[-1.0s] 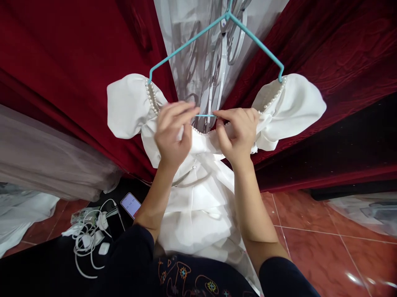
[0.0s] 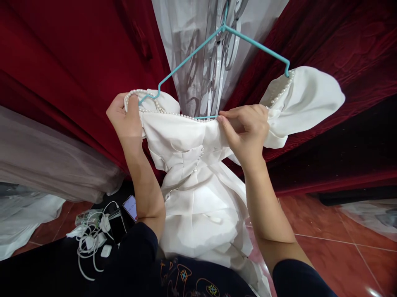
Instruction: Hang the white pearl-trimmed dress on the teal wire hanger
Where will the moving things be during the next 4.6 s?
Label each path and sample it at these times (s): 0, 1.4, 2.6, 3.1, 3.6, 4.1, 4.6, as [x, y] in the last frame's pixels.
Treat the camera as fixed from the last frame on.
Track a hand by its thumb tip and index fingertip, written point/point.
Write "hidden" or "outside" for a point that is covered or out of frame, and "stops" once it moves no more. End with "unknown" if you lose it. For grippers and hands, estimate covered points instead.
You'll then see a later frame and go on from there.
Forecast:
white pearl-trimmed dress: [200, 186] [205, 185] [201, 191] [198, 195] [191, 194] [191, 195] [193, 191]
teal wire hanger: [218, 78] [210, 80] [211, 82] [218, 83] [219, 83] [221, 81] [225, 78]
left hand: [131, 95]/[137, 97] [150, 115]/[154, 114] [149, 119]/[151, 121] [149, 130]/[152, 128] [110, 100]/[106, 109] [123, 80]/[112, 102] [157, 67]/[153, 87]
right hand: [219, 117]/[220, 120] [238, 113]/[245, 99] [292, 130]/[288, 124] [231, 126]/[223, 124] [229, 123]/[224, 122] stops

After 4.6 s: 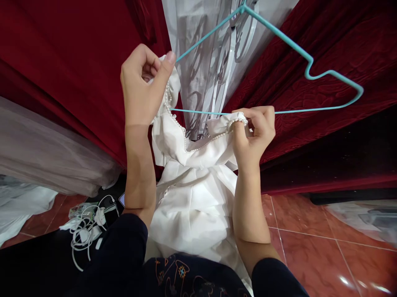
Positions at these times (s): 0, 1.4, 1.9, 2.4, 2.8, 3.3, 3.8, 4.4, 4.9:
white pearl-trimmed dress: [195, 190] [205, 186] [204, 186] [204, 186] [202, 185] [199, 184] [197, 181] [202, 188] [202, 189]
teal wire hanger: [236, 70] [220, 73] [217, 74] [216, 75] [217, 74] [224, 71] [227, 71] [222, 72] [220, 72]
left hand: [163, 52]/[156, 75] [182, 102]/[184, 114] [177, 100]/[180, 114] [179, 100]/[181, 111] [176, 104]/[181, 110] [162, 117]/[159, 113] [111, 85]/[112, 76] [164, 108]/[167, 109] [165, 113]/[167, 115]
right hand: [238, 119]/[231, 118] [310, 103]/[318, 99] [312, 78]/[317, 60] [298, 65]/[314, 54] [217, 124]/[217, 115] [225, 122]/[219, 115] [222, 108]/[223, 117] [221, 113]/[219, 116] [291, 93]/[298, 76]

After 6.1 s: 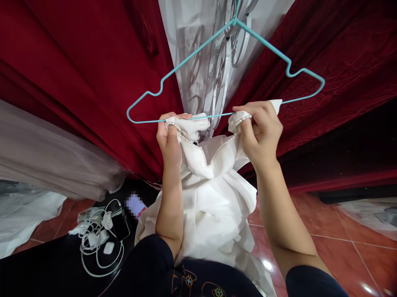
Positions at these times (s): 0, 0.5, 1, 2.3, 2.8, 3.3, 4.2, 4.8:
white pearl-trimmed dress: [206, 194] [202, 190] [202, 191] [209, 184] [208, 184] stops
teal wire hanger: [227, 78] [236, 75] [236, 75] [218, 78] [216, 77] [213, 76] [225, 75] [225, 72]
left hand: [173, 118]/[177, 120] [131, 122]/[128, 115] [159, 69]/[149, 43] [188, 105]/[184, 115] [184, 101]/[180, 113] [182, 104]/[179, 112] [185, 125]/[192, 124] [196, 128]/[204, 130]
right hand: [247, 117]/[235, 111] [246, 116]/[238, 115] [245, 116]/[236, 117] [343, 98]/[351, 97] [324, 103]/[334, 89] [281, 73]/[292, 54] [232, 116]/[223, 116] [225, 131]/[222, 113]

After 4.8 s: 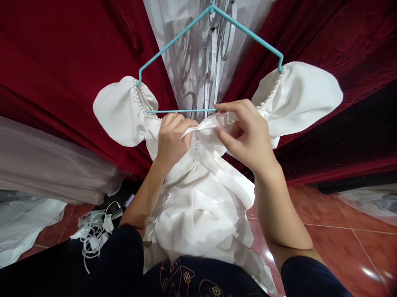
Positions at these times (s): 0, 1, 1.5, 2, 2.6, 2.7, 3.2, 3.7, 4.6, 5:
teal wire hanger: [211, 68] [215, 69] [215, 68] [216, 69] [214, 69] [217, 68] [214, 69] [212, 70] [200, 70] [191, 72]
left hand: [187, 127]/[196, 128] [165, 123]/[147, 127] [148, 117]/[148, 109] [147, 122]/[142, 117] [160, 129]/[159, 123] [161, 125]/[161, 120] [146, 119]/[138, 118] [118, 126]/[111, 124] [159, 115]/[166, 118] [151, 109]/[159, 116]
right hand: [215, 128]/[212, 110] [207, 132]/[220, 127] [204, 131]/[220, 130] [205, 127]/[223, 130] [205, 124]/[222, 129] [207, 124]/[223, 128] [204, 126]/[221, 129] [205, 128]/[219, 129] [234, 107]/[236, 107] [285, 62]/[280, 65]

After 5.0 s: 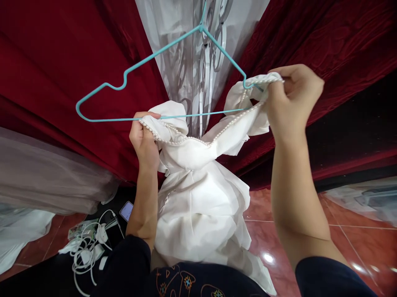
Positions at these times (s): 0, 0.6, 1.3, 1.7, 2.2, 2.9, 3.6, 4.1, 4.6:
white pearl-trimmed dress: [198, 188] [200, 196] [192, 193] [193, 192] [193, 192] [195, 191] [202, 193] [203, 185] [201, 189]
teal wire hanger: [187, 83] [202, 84] [214, 83] [216, 83] [215, 82] [214, 82] [201, 81] [197, 83] [197, 85]
left hand: [150, 116]/[157, 123] [161, 119]/[167, 122] [94, 110]/[87, 97] [154, 100]/[143, 61] [157, 124]/[135, 113] [166, 118]/[157, 121] [176, 114]/[173, 120] [173, 116]/[170, 120] [169, 114]/[167, 120]
right hand: [270, 75]/[266, 77] [233, 123]/[223, 110] [226, 121]/[217, 119] [226, 121]/[218, 121] [225, 121]/[217, 121] [222, 121]/[215, 120] [261, 133]/[271, 114] [295, 86]/[304, 79] [286, 121]/[286, 109]

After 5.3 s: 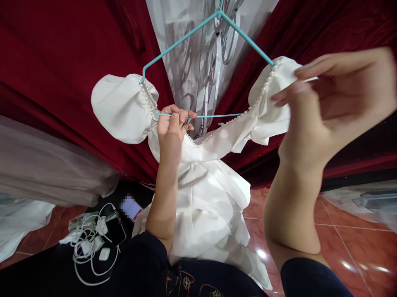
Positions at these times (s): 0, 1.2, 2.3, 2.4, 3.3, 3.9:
white pearl-trimmed dress: [203, 183] [205, 179] [196, 180] [195, 180] [201, 181] [200, 185]
teal wire hanger: [211, 76] [217, 69] [224, 69] [223, 72] [212, 72] [205, 75]
left hand: [180, 108]/[176, 113] [198, 127]/[204, 126] [132, 89]/[131, 83] [125, 84]/[115, 83] [187, 117]/[194, 112] [174, 116]/[188, 115]
right hand: [291, 86]/[292, 80] [214, 128]/[211, 111] [219, 109]/[217, 114] [218, 110]/[216, 115] [231, 115]/[234, 101] [301, 78]/[295, 78]

